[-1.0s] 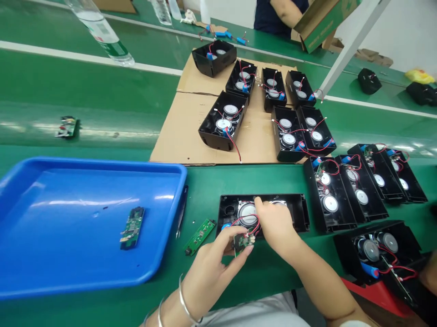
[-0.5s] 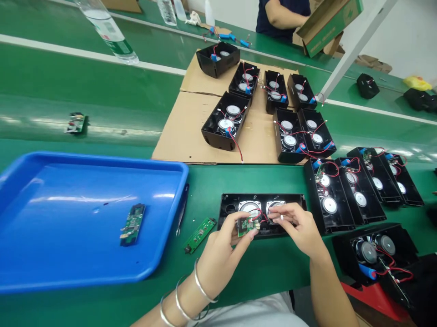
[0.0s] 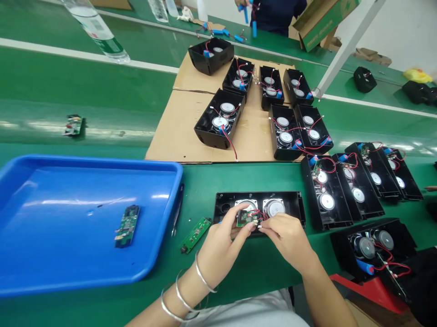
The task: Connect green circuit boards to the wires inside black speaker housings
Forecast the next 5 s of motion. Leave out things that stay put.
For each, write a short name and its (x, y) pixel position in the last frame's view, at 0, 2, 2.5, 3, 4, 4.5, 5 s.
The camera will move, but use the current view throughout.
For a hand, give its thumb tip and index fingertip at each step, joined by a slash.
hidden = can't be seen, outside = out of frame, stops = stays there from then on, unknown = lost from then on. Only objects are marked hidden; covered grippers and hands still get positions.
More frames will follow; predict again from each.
black speaker housing: (259, 212) (246, 216) (267, 267) (376, 215) (389, 188) (387, 172) (387, 172)
black speaker housing: (221, 119) (221, 119) (221, 119) (221, 119) (221, 119) (221, 119) (222, 153)
green circuit board: (248, 218) (245, 199) (249, 245) (382, 182) (393, 166) (399, 165) (399, 165)
right hand: (261, 226)/(257, 232) (267, 245)/(262, 200) (270, 313)/(280, 269) unknown

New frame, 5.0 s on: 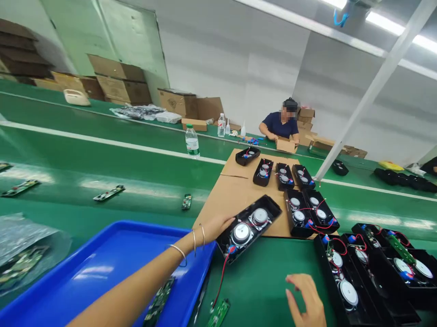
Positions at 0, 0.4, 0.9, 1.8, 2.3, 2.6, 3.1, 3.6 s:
black speaker housing: (249, 227) (277, 306) (288, 313) (288, 306) stops
green circuit board: (187, 202) (187, 202) (187, 202) (220, 283) (245, 326) outside outside outside
left hand: (235, 207)/(238, 209) (267, 261)/(262, 267) (217, 209)/(216, 205) (218, 293)/(218, 283) outside/(248, 313) outside/(249, 325) outside/(230, 324) outside/(246, 306)
right hand: (289, 294)/(284, 286) (280, 318)/(276, 314) outside/(256, 325) outside outside outside outside outside

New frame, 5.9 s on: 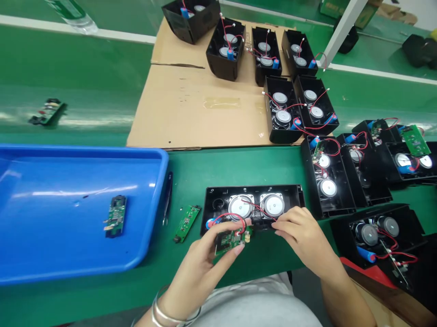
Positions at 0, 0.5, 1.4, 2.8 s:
green circuit board: (234, 238) (230, 222) (226, 238) (234, 223)
left hand: (243, 245)/(241, 231) (234, 228)/(238, 212) (229, 237)/(243, 226) (236, 225)/(245, 212)
right hand: (276, 227)/(270, 231) (266, 211)/(259, 214) (244, 223)/(241, 219) (251, 222)/(247, 225)

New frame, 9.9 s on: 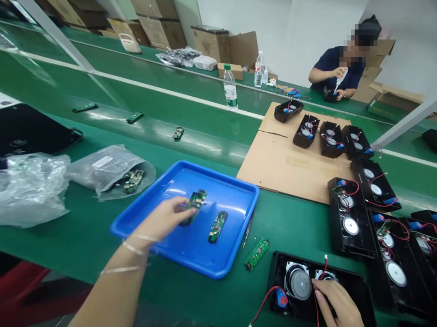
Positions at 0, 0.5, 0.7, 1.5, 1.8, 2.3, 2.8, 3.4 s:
green circuit board: (193, 207) (203, 218) (224, 231) (253, 279) (253, 277) (267, 269) (271, 271) (279, 268)
green circuit board: (197, 200) (201, 211) (200, 216) stops
left hand: (204, 207)/(197, 211) (202, 222)/(198, 225) (222, 234)/(221, 233) (260, 296)/(262, 265) (264, 278)/(263, 261) (264, 274)/(271, 247) (265, 277)/(273, 251) (270, 281)/(280, 260)
right hand: (317, 296)/(310, 285) (316, 304)/(309, 292) (320, 302)/(312, 291) (273, 283)/(262, 285) (273, 281)/(267, 289) (273, 274)/(268, 283) (276, 278)/(270, 278) (279, 278)/(271, 275)

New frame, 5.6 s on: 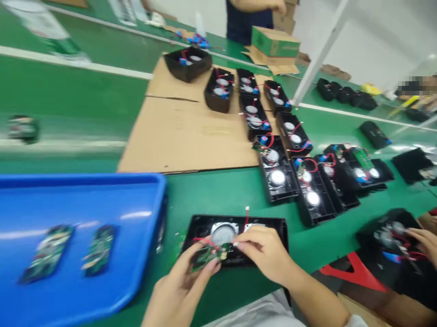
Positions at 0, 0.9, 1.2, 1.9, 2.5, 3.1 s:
right hand: (235, 243)/(228, 248) (233, 249)/(228, 256) (231, 249)/(228, 255) (225, 251)/(221, 246) (240, 211)/(239, 214) (230, 245)/(227, 251)

